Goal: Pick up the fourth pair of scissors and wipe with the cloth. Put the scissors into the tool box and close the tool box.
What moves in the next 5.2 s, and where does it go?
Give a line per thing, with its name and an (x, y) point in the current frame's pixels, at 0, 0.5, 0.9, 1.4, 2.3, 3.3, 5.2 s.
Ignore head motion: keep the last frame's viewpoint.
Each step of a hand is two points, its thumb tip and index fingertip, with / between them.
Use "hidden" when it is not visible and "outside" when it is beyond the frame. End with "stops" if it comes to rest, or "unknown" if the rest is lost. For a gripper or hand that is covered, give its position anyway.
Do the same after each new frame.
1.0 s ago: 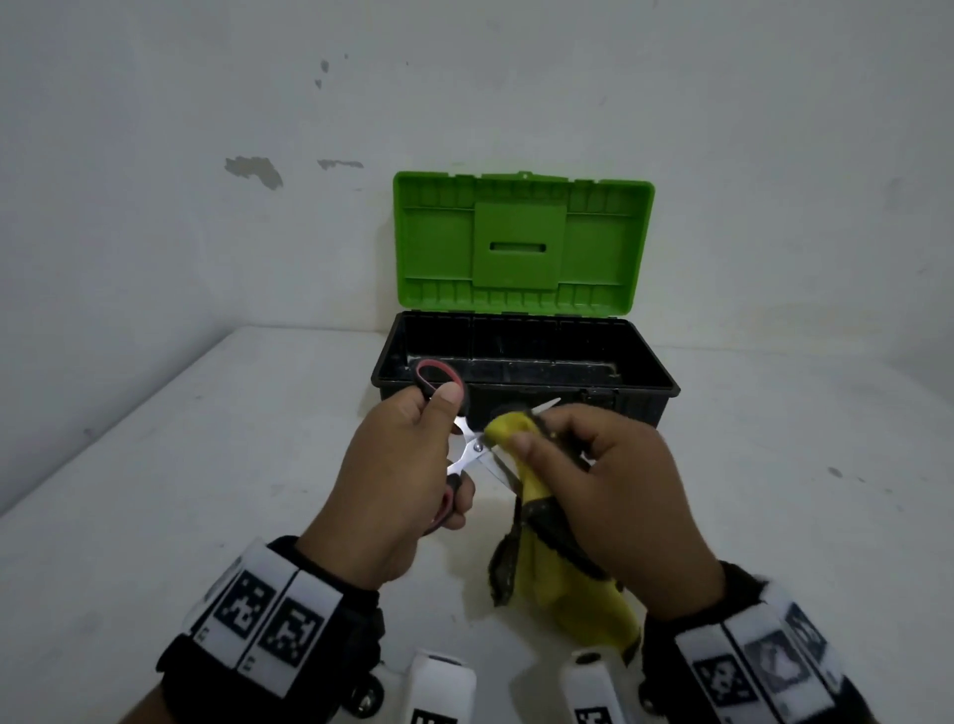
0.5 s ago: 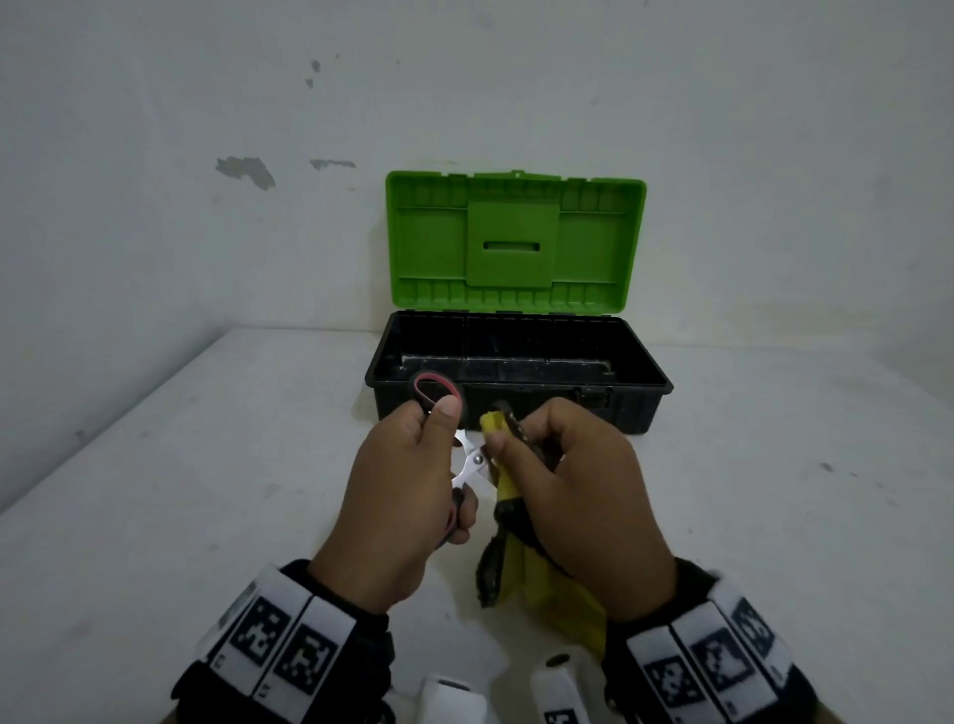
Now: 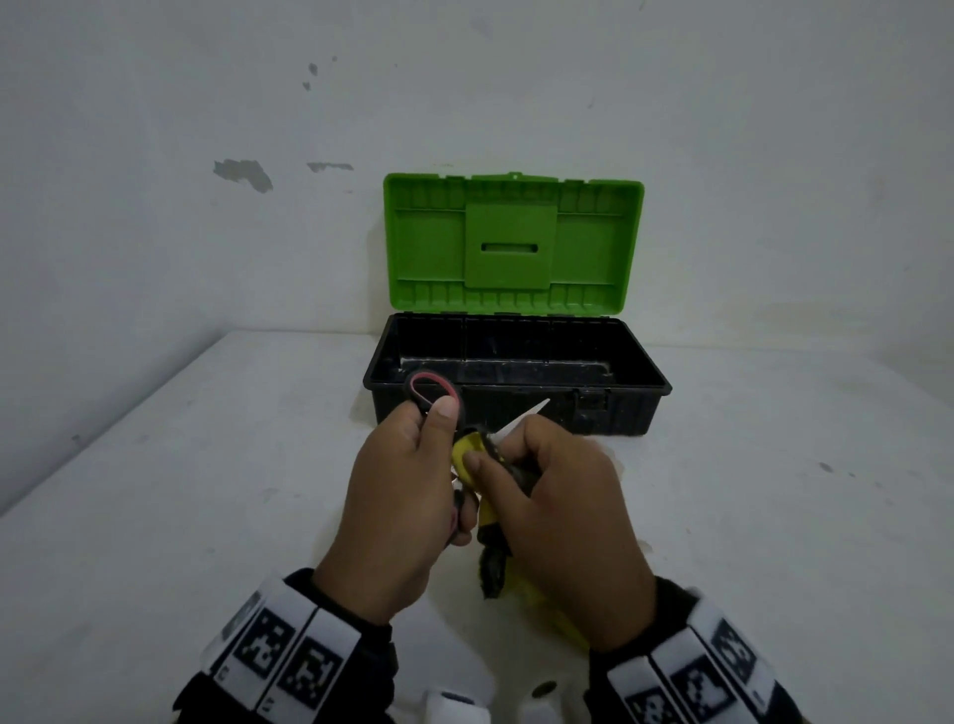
scissors with red and black handles: (459, 460) (471, 463) (476, 472) (465, 469) (491, 442) (511, 386) hidden
yellow and grey cloth: (507, 549) (525, 547) (539, 531) (554, 532) (704, 518) (717, 516) (717, 516)
left hand: (450, 396)/(466, 435) (449, 398)/(457, 441) (462, 414)/(479, 443) (437, 413)/(445, 462) (464, 394)/(478, 419) (474, 365)/(491, 364) unknown
right hand: (470, 454)/(493, 480) (495, 426)/(527, 459) (525, 399)/(562, 443) (538, 426)/(570, 448) (723, 363)/(753, 402) (531, 441)/(519, 461) unknown

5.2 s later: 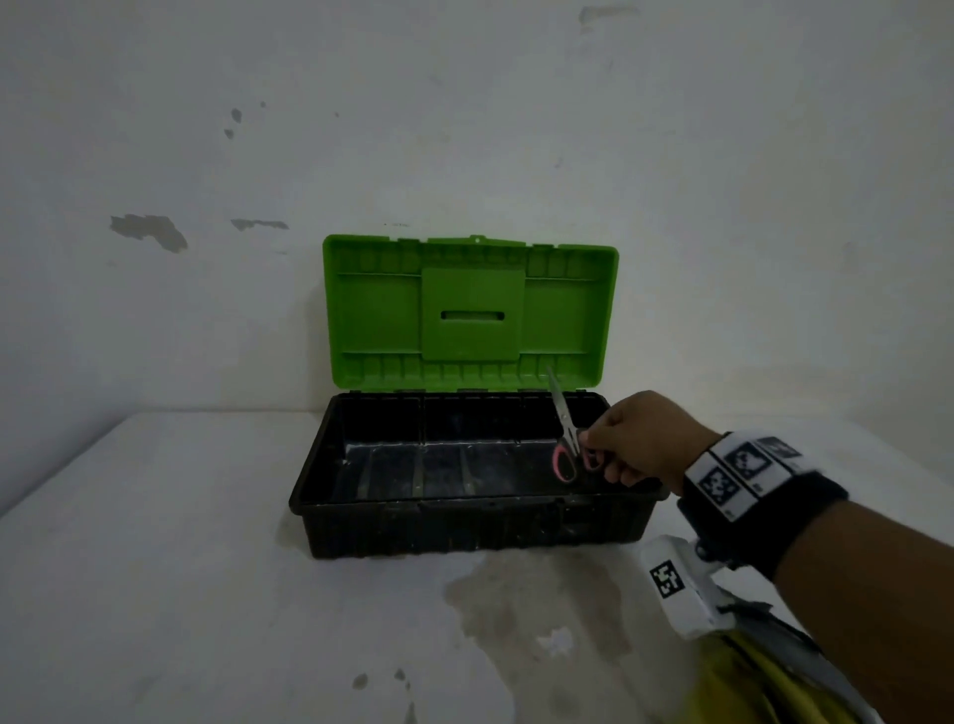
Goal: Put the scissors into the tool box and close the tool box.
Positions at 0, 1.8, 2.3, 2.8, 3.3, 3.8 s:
green toolbox lid: (471, 315) (471, 315) (471, 315) (476, 312) (483, 357) (482, 433)

